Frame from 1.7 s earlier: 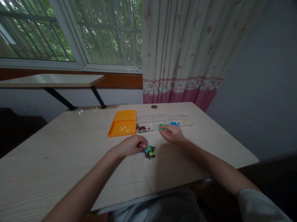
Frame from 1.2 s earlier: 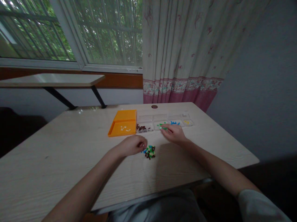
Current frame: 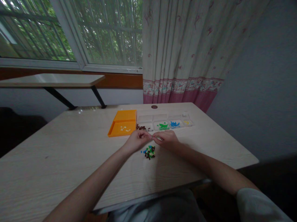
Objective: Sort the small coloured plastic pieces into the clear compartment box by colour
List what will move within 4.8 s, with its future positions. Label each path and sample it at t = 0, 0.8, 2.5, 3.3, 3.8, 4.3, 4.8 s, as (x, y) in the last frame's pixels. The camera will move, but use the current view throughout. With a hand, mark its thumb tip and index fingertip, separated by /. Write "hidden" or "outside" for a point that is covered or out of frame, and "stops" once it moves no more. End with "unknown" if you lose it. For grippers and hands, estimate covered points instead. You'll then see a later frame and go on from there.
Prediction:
small green plastic piece: (152, 138) (161, 128) hidden hidden hidden hidden hidden
small green plastic piece: hidden hidden (151, 138) (158, 129) (161, 127) hidden hidden
left hand: (152, 137)/(151, 139) (144, 145)/(145, 148) (152, 138)/(150, 142) (147, 144)/(149, 147) (145, 143)/(147, 145) stops
right hand: (154, 138)/(153, 137) (162, 129)/(161, 128) (153, 140)/(152, 137) (161, 131)/(159, 129) (163, 129)/(161, 127) (166, 126)/(164, 123) (165, 127)/(163, 125)

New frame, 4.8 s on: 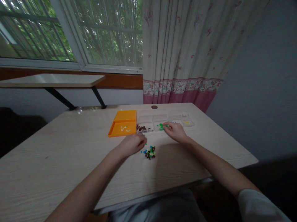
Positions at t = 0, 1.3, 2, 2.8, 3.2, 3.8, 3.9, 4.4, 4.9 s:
small green plastic piece: (146, 144) (152, 139) (160, 128) (162, 126) hidden hidden hidden hidden hidden
small blue plastic piece: hidden hidden hidden hidden hidden hidden (150, 149) (152, 139) (154, 136)
left hand: (144, 143)/(145, 144) (150, 140)/(150, 140) (151, 144)/(148, 144) (149, 142)/(148, 143) (150, 149)/(152, 149) (150, 149)/(152, 150) (150, 149)/(151, 151) (151, 138)/(151, 141) (148, 143)/(148, 146)
right hand: (165, 127)/(163, 125) (155, 140)/(154, 139) (162, 129)/(160, 127) (164, 127)/(162, 125) (167, 123)/(166, 120) (161, 131)/(159, 131) (160, 134)/(158, 133) (154, 141)/(153, 140) (156, 137)/(156, 136)

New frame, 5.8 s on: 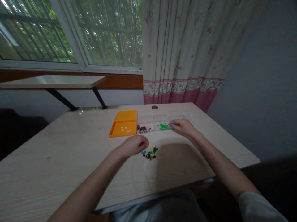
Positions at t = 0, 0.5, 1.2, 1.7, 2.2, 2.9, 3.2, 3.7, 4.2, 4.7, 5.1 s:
small white plastic piece: hidden hidden (148, 145) (152, 140) (154, 139) (146, 130) (146, 130) (139, 127) hidden hidden hidden
left hand: (146, 145)/(147, 148) (144, 144)/(146, 147) (147, 146)/(147, 147) (155, 143)/(151, 146) (155, 142)/(153, 140) (144, 132)/(144, 129) (145, 132)/(145, 130) (139, 130)/(139, 129) (127, 127)/(126, 127) (152, 143)/(154, 140) (152, 142)/(153, 141)
right hand: (171, 125)/(170, 125) (180, 120)/(178, 120) (159, 140)/(156, 140) (155, 142)/(153, 141) (157, 139)/(156, 139) (159, 144)/(154, 144) (158, 147)/(154, 146) (158, 147)/(155, 147) (157, 144)/(156, 144) (155, 140)/(155, 143) (154, 140)/(154, 142)

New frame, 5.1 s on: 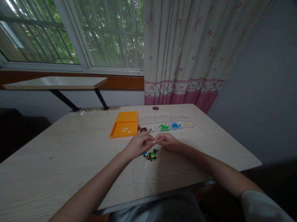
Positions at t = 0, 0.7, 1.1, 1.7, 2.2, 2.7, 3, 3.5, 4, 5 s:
small white plastic piece: (155, 142) (148, 130) (137, 125) hidden hidden hidden hidden hidden hidden hidden
left hand: (153, 143)/(154, 142) (147, 133)/(147, 131) (136, 127)/(136, 126) (120, 130)/(119, 129) (139, 132)/(139, 132) (151, 143)/(152, 144) (152, 143)/(153, 143) (148, 141)/(149, 142) (150, 142)/(152, 143) (152, 138)/(152, 138)
right hand: (155, 141)/(155, 143) (155, 148)/(149, 147) (156, 148)/(153, 147) (157, 146)/(155, 146) (156, 146)/(156, 145) (156, 143)/(155, 142) (156, 143)/(155, 142) (168, 138)/(167, 139) (161, 142)/(159, 141) (159, 143)/(156, 142)

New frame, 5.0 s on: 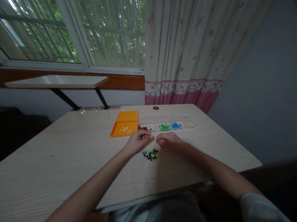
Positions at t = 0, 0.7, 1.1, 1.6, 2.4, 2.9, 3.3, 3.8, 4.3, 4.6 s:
small white plastic piece: (153, 137) (141, 125) (121, 125) hidden hidden hidden hidden hidden hidden hidden
small brown plastic piece: hidden hidden (156, 149) (157, 144) (155, 139) (154, 138) (147, 128) (143, 127) hidden hidden
left hand: (153, 137)/(152, 138) (141, 127)/(141, 126) (120, 126)/(120, 126) (121, 125)/(120, 125) (154, 140)/(154, 140) (152, 139)/(153, 138) (145, 131)/(146, 130) (142, 129)/(143, 128) (138, 127)/(138, 128) (145, 134)/(146, 135)
right hand: (159, 143)/(156, 141) (160, 153)/(157, 151) (161, 150)/(157, 149) (159, 145)/(158, 145) (156, 139)/(156, 141) (156, 141)/(156, 143) (159, 150)/(153, 148) (159, 150)/(154, 150) stops

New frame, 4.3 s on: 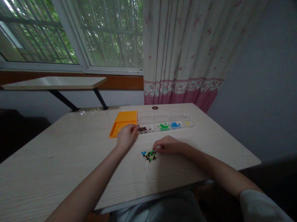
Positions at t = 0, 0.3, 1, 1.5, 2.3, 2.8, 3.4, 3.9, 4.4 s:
small green plastic piece: hidden (153, 150) (154, 142) (153, 141) (165, 128) (165, 128) hidden hidden hidden
small white plastic piece: hidden hidden hidden hidden hidden (148, 146) (151, 140) (152, 138) (153, 139)
left hand: (137, 127)/(137, 128) (144, 135)/(145, 135) (151, 144)/(153, 144) (151, 143)/(152, 143) (146, 147)/(150, 148) (147, 147)/(148, 149) (151, 139)/(149, 142) (152, 139)/(151, 142) (154, 141)/(153, 143)
right hand: (157, 151)/(154, 150) (158, 150)/(154, 151) (156, 143)/(155, 142) (156, 142)/(155, 141) (166, 129)/(165, 127) (166, 129)/(165, 127) (167, 124)/(167, 124) (156, 139)/(154, 138) (156, 140)/(154, 140)

